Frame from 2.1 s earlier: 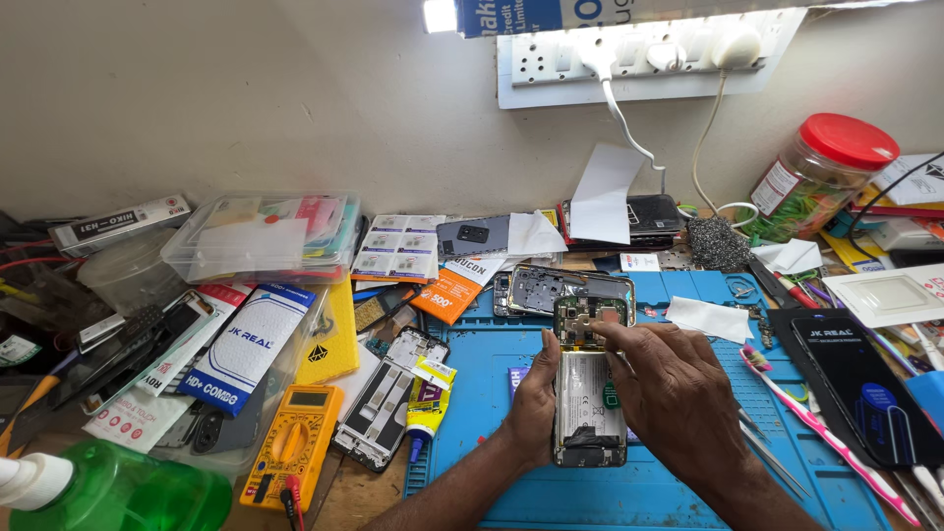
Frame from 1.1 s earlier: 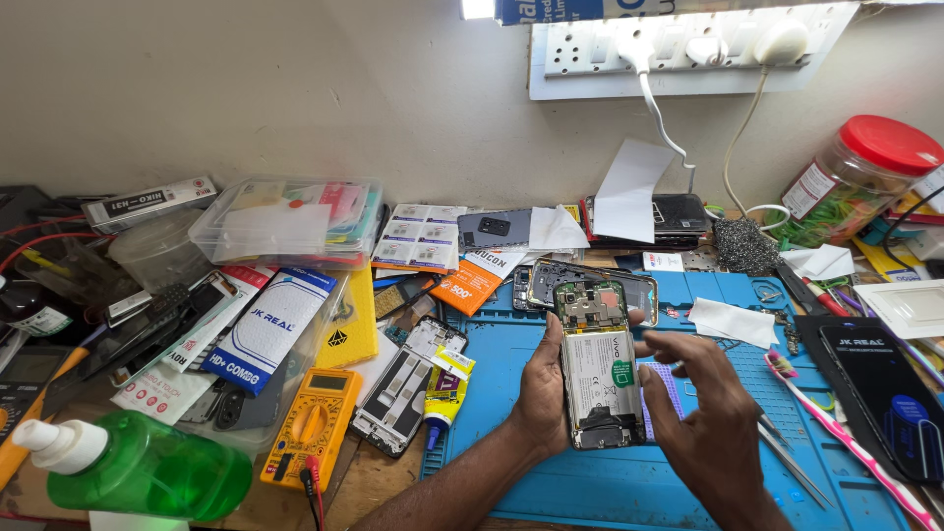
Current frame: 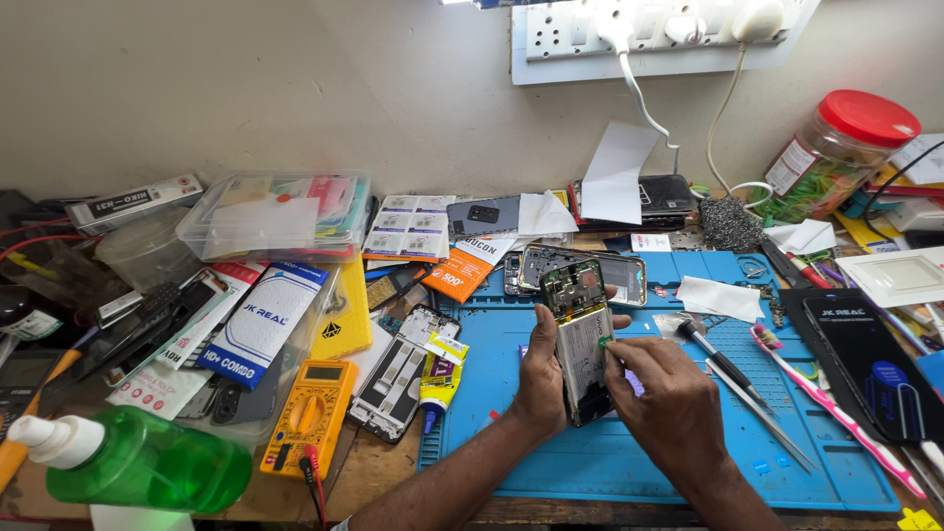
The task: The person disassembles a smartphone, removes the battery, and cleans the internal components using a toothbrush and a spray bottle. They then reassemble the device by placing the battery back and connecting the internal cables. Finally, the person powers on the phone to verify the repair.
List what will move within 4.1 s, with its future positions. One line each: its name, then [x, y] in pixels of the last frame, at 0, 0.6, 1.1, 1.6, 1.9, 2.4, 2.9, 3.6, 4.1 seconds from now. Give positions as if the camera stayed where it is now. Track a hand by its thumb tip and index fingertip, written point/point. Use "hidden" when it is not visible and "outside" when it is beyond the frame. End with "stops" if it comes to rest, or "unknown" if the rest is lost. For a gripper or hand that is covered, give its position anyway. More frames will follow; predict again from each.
opened smartphone body: [581, 344] [577, 342] [565, 331] [568, 338] [571, 338] [577, 346] [597, 383] [589, 369] [587, 368]
silver phone battery: [586, 354] [580, 354] [580, 358] [656, 368] [726, 363] [739, 349] stops
left hand: [531, 306]/[602, 291] [518, 299]/[603, 299] [518, 299]/[588, 302] [506, 293]/[588, 292] [508, 295]/[591, 288] [523, 300]/[571, 276] [525, 398]/[514, 329] [531, 406]/[532, 373] [528, 405]/[529, 373]
right hand: [611, 364]/[615, 344] [625, 353]/[619, 352] [615, 359]/[627, 360] [714, 357]/[705, 378] [733, 360]/[749, 315] [615, 406]/[649, 335] [646, 429]/[620, 336] [583, 405]/[567, 384] [582, 412]/[558, 387]

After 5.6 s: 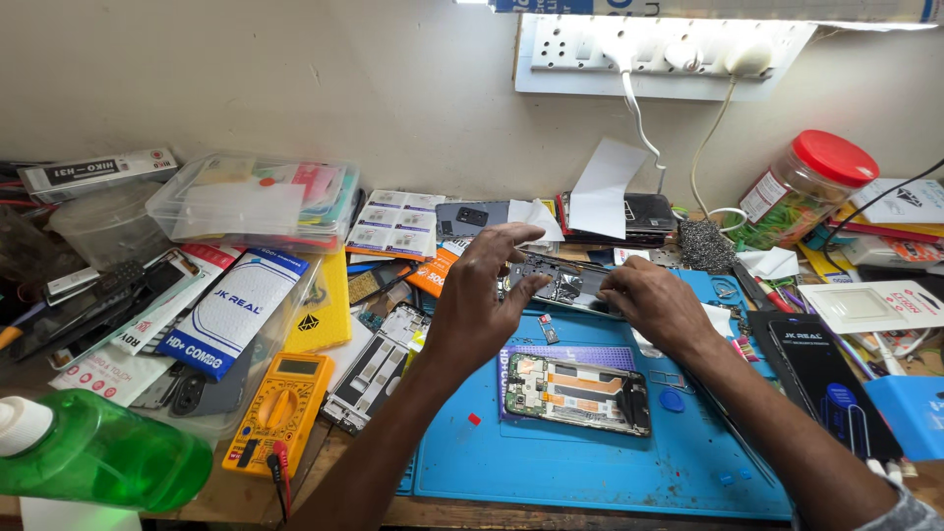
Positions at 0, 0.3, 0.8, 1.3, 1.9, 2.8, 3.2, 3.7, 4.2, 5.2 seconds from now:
opened smartphone body: [577, 394] [577, 394] [557, 376] [551, 378] [556, 385] [550, 376] [554, 378] [555, 384] [581, 400] [578, 382]
metal tweezers: [736, 433] [736, 433] [736, 433] [736, 433] [736, 433] [736, 433] [736, 433] [736, 433] [736, 433] [782, 439]
left hand: [546, 281]/[539, 230] [535, 310]/[535, 295] [521, 361]/[519, 343] [517, 355]/[519, 341] [520, 366]/[520, 342] [519, 363]/[518, 341] [519, 364]/[519, 342] [522, 363]/[522, 345] [528, 408]/[535, 360] [527, 417]/[534, 346]
right hand: [605, 297]/[610, 293] [599, 301]/[602, 293] [553, 373]/[545, 361] [545, 369]/[531, 342] [541, 371]/[523, 336] [542, 376]/[523, 339] [552, 370]/[536, 336] [559, 374]/[541, 359] [768, 376]/[762, 351] [769, 453]/[761, 426]

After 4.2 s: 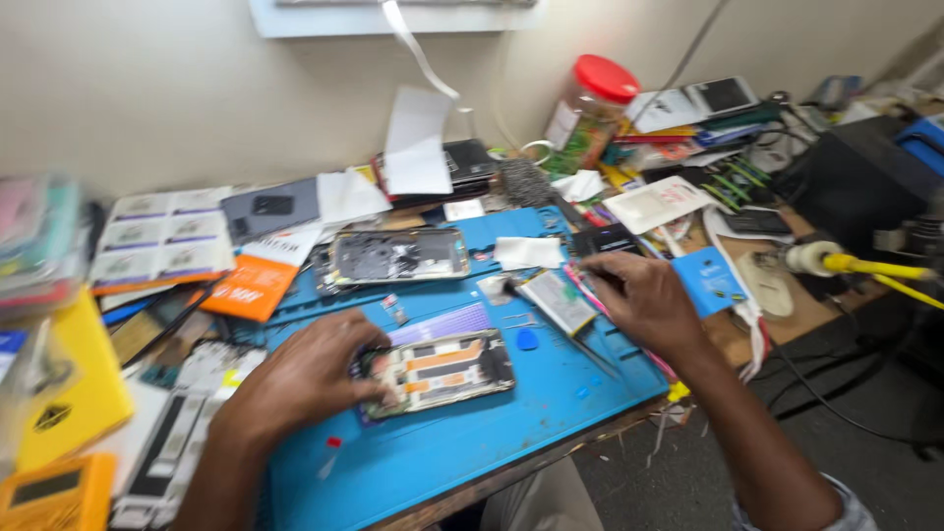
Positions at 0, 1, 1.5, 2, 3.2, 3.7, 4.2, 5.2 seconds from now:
opened smartphone body: [438, 373] [432, 357] [422, 359] [422, 360] [418, 362] [432, 358] [426, 356] [417, 377]
metal tweezers: [593, 355] [608, 332] [450, 313] [441, 306] hidden hidden hidden hidden
left hand: [387, 401]/[383, 345] [389, 411]/[376, 332] [383, 410]/[371, 335] [382, 409]/[370, 336] [388, 409]/[372, 337] [391, 410]/[377, 340] [376, 399]/[372, 327] [356, 375]/[357, 297]
right hand: [590, 288]/[581, 267] [603, 346]/[593, 325] [445, 336]/[435, 323] [439, 322]/[434, 315] [408, 373]/[404, 360] [438, 247]/[434, 238] [462, 387]/[439, 323] [399, 362]/[357, 340]

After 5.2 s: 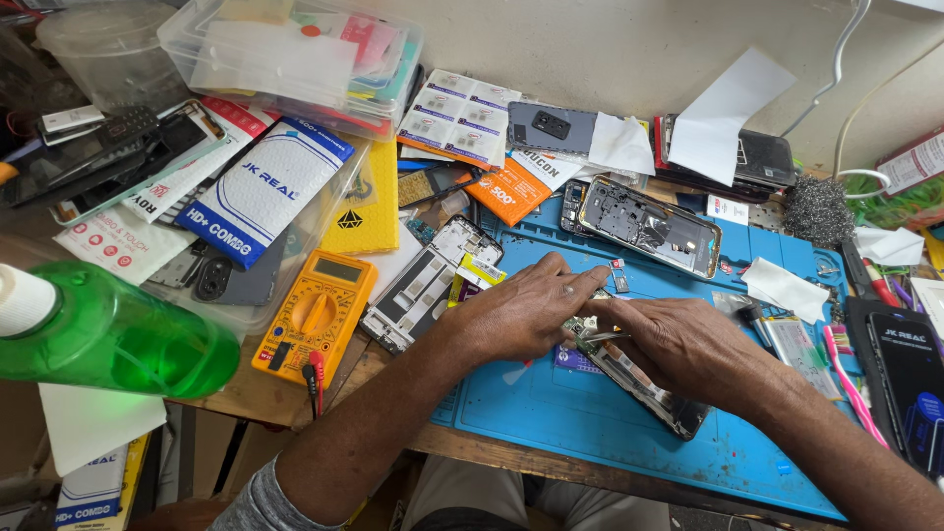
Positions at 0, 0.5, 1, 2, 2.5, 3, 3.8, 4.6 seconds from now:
opened smartphone body: [637, 376] [643, 376] [637, 364] [647, 359] [655, 372] [665, 374] stops
left hand: [565, 336]/[605, 267] [565, 346]/[602, 260] [570, 343]/[605, 263] [575, 351]/[615, 297] [587, 388]/[612, 342] [599, 419]/[635, 365] [633, 442]/[645, 366] [633, 444]/[657, 378]
right hand: [617, 349]/[588, 307] [626, 340]/[595, 308] [638, 363]/[599, 330] [716, 371]/[701, 323] [707, 427]/[726, 378] [680, 447]/[696, 399] [690, 447]/[700, 400] [686, 440]/[696, 397]

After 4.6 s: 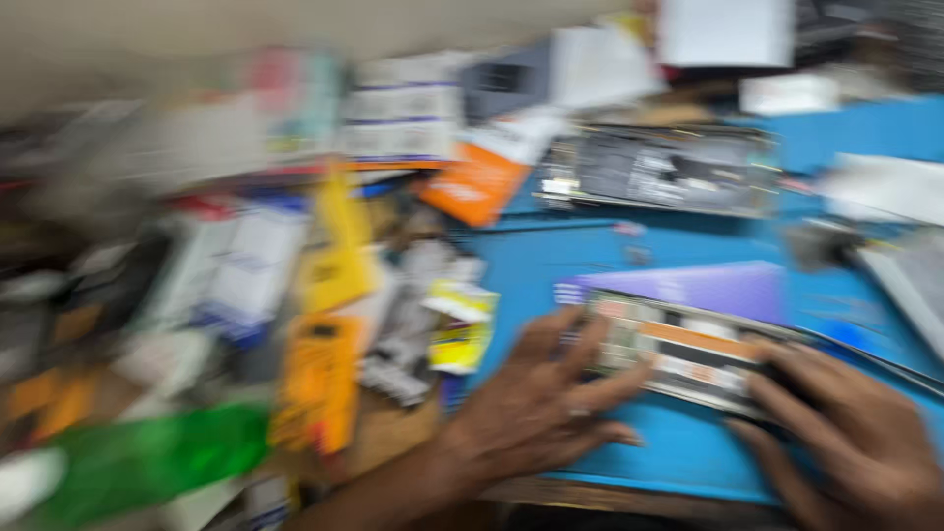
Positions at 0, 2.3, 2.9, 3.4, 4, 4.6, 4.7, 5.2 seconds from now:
opened smartphone body: [681, 358] [509, 388] stops
purple toothbrush: hidden outside [558, 381] [395, 364] [195, 343] [202, 350] [202, 356] [654, 361]
left hand: [638, 449]/[657, 373] [518, 303]/[469, 259] [451, 423]/[455, 399] [249, 405]/[240, 368] [208, 341]/[74, 344] [210, 348]/[70, 347] [216, 347]/[62, 354] [416, 428]/[396, 394]
right hand: [727, 425]/[730, 377] outside [626, 362]/[591, 355] unknown

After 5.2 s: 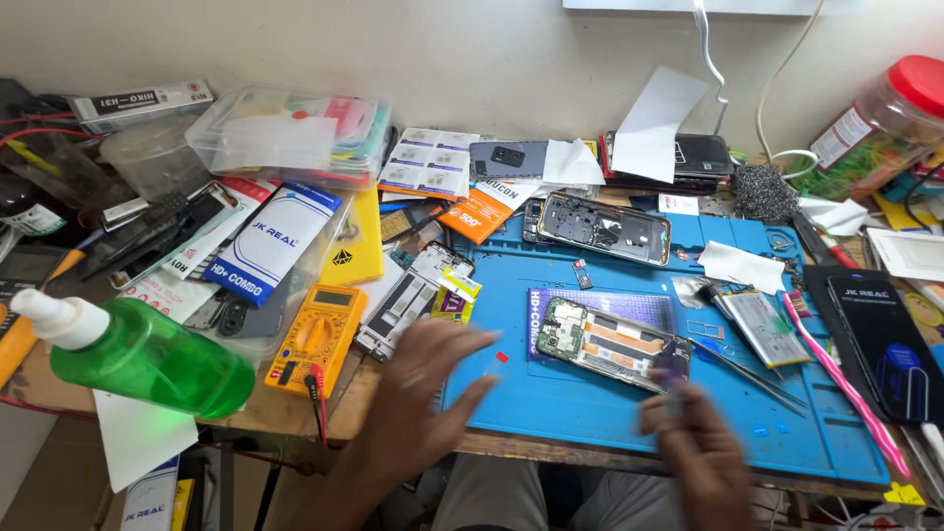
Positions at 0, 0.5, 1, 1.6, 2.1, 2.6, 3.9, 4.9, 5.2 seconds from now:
opened smartphone body: [614, 347] [684, 377] [691, 356] [649, 382] [655, 406] [654, 404] [645, 403] [661, 403] [657, 404]
purple toothbrush: [674, 395] [771, 391] [746, 370] [798, 397] [751, 397] [727, 405] [710, 397] [675, 370] [650, 370]
left hand: [487, 381]/[485, 342] [607, 391]/[639, 312] [617, 310]/[635, 267] [631, 355]/[637, 327] [653, 378]/[665, 353] [654, 378]/[670, 356] [656, 374]/[668, 355] [658, 377]/[663, 360] [659, 378]/[659, 358]
right hand: [654, 419]/[648, 375] [748, 454]/[779, 399] [668, 432]/[728, 368] [807, 438]/[805, 399] [792, 447]/[763, 392] [776, 448]/[730, 395] [762, 445]/[714, 385] [693, 392]/[702, 370] [690, 395]/[687, 362]

